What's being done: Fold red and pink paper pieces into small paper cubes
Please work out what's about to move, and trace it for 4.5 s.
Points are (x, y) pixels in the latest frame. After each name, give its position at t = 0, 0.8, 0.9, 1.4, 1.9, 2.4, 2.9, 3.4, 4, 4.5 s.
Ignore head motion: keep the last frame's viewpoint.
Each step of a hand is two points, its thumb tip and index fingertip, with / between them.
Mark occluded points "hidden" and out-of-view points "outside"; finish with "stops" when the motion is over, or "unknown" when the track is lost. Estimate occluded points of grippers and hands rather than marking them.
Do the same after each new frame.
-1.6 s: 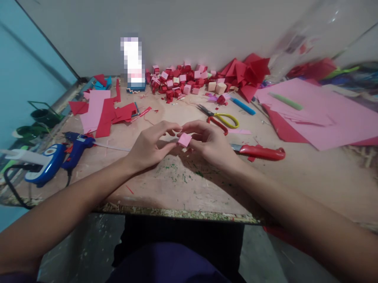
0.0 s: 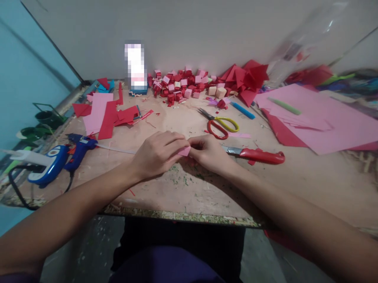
small pink paper cube: (185, 151) (186, 151) (185, 150) (186, 149) (184, 145) (179, 136) (179, 138) (180, 136) (191, 127) (195, 118)
left hand: (185, 152)/(189, 146) (187, 153)/(191, 147) (186, 151)/(190, 145) (188, 149)/(189, 146) (184, 146)/(188, 142) (180, 141)/(183, 131) (178, 143)/(181, 133) (180, 141)/(180, 133) (178, 142)/(180, 132) (179, 149)/(177, 151)
right hand: (184, 150)/(186, 159) (186, 149)/(185, 158) (186, 147)/(185, 157) (184, 149)/(184, 158) (180, 146)/(182, 155) (179, 145)/(174, 135) (180, 143)/(177, 129) (181, 140)/(178, 131) (192, 132)/(189, 126) (196, 118)/(196, 118)

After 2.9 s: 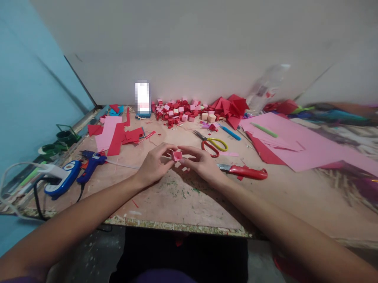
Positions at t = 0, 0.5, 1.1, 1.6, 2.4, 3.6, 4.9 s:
small pink paper cube: (177, 156) (177, 154) (187, 147) (190, 139) stops
folded red paper triangle: hidden hidden hidden hidden hidden (175, 142) (174, 162)
left hand: (176, 160)/(178, 151) (177, 158)/(177, 152) (176, 159)/(177, 151) (176, 165)/(175, 167) (176, 167)/(173, 171) (174, 148)/(168, 136) (175, 151)/(175, 159)
right hand: (178, 160)/(175, 148) (178, 157)/(176, 150) (187, 151)/(185, 146) (191, 139)/(191, 139) unknown

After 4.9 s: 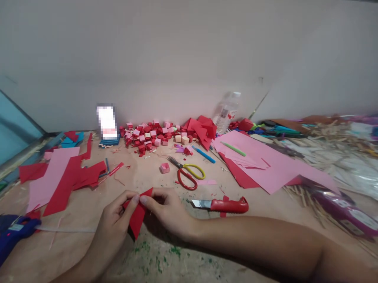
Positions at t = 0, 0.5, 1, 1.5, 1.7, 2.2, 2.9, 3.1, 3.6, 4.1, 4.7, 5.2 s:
folded red paper triangle: (139, 212) (139, 213) (140, 208) (140, 201) (140, 198) (136, 200) (139, 200) (139, 197) (144, 190) (140, 193) (137, 192) (139, 197)
left hand: (140, 195)/(143, 202) (140, 197)/(140, 208) (138, 199)/(138, 209) (136, 195)/(135, 206) (134, 195)/(135, 207) (136, 199)/(133, 213) (137, 204)/(134, 216) (129, 198)/(123, 188) (132, 207)/(140, 200) (136, 208)/(139, 204) (131, 205)/(133, 203) (134, 199)/(135, 211)
right hand: (139, 198)/(141, 209) (138, 201)/(143, 216) (138, 205)/(142, 218) (136, 203)/(141, 218) (138, 196)/(142, 215) (140, 200)/(137, 188) (140, 206)/(135, 192) (141, 198)/(142, 199) (143, 194)/(145, 197) (143, 193)/(143, 201) (138, 201)/(136, 195) (139, 200)/(137, 198)

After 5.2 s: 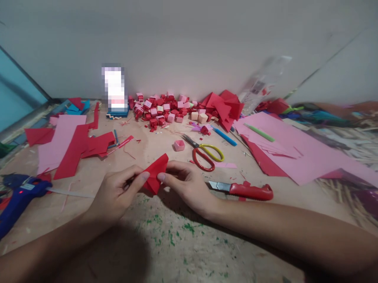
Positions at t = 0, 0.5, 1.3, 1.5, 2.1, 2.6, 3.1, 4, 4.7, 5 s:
folded red paper triangle: (155, 173) (157, 171) (158, 173) (158, 173) (159, 173) (162, 171) (163, 171) (162, 172) (159, 181) (161, 183)
left hand: (149, 174)/(149, 187) (149, 176)/(148, 182) (147, 176)/(146, 188) (147, 176)/(148, 189) (148, 176)/(142, 194) (154, 178)/(154, 183) (154, 176)/(153, 186) (154, 176)/(155, 184) (153, 177)/(154, 190) (154, 180)/(155, 193)
right hand: (155, 176)/(153, 173) (154, 176)/(152, 179) (154, 177)/(156, 181) (154, 176)/(156, 182) (155, 173)/(159, 182) (154, 173)/(155, 180) (156, 172)/(155, 178) (153, 173)/(156, 182) (156, 173)/(159, 188) (157, 171)/(159, 188)

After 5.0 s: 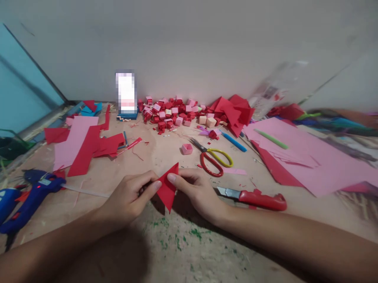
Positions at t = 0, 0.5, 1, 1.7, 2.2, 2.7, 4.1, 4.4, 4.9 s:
folded red paper triangle: (168, 187) (166, 189) (167, 191) (166, 195) (166, 190) (164, 187) (159, 181) (158, 179) (154, 176)
left hand: (161, 183)/(161, 196) (160, 185)/(159, 199) (160, 185)/(157, 202) (159, 188)/(151, 203) (157, 185)/(155, 200) (156, 184)/(157, 198) (149, 179)/(148, 195) (147, 177)/(146, 192) (144, 173)/(144, 187)
right hand: (165, 175)/(166, 191) (168, 174)/(174, 192) (171, 172)/(164, 182) (176, 169)/(171, 173) (166, 176)/(167, 199) (158, 184)/(164, 205) (152, 198)/(159, 217) stops

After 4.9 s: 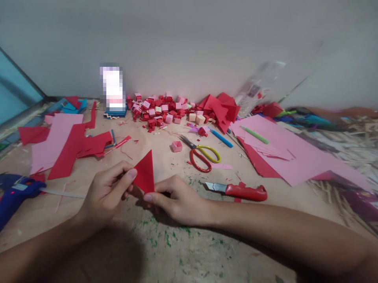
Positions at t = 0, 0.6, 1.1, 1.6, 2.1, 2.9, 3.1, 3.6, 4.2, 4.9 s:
folded red paper triangle: (144, 174) (143, 172) (141, 169) (152, 179) (154, 185) (155, 196) (154, 198) (153, 202) (153, 196) (144, 181)
left hand: (133, 171)/(134, 185) (131, 169)/(133, 181) (130, 167)/(131, 179) (142, 178)/(137, 194) (145, 182)/(140, 199) (146, 186)/(140, 203) (145, 188)/(140, 204) (145, 189)/(138, 205) (145, 187)/(140, 203) (147, 185)/(139, 197)
right hand: (141, 197)/(152, 212) (141, 197)/(154, 214) (141, 200)/(158, 214) (142, 194)/(151, 213) (149, 184)/(158, 210) (152, 181)/(166, 207) (152, 179)/(164, 206) (155, 177)/(165, 205) (154, 175)/(160, 199) (145, 192)/(140, 166)

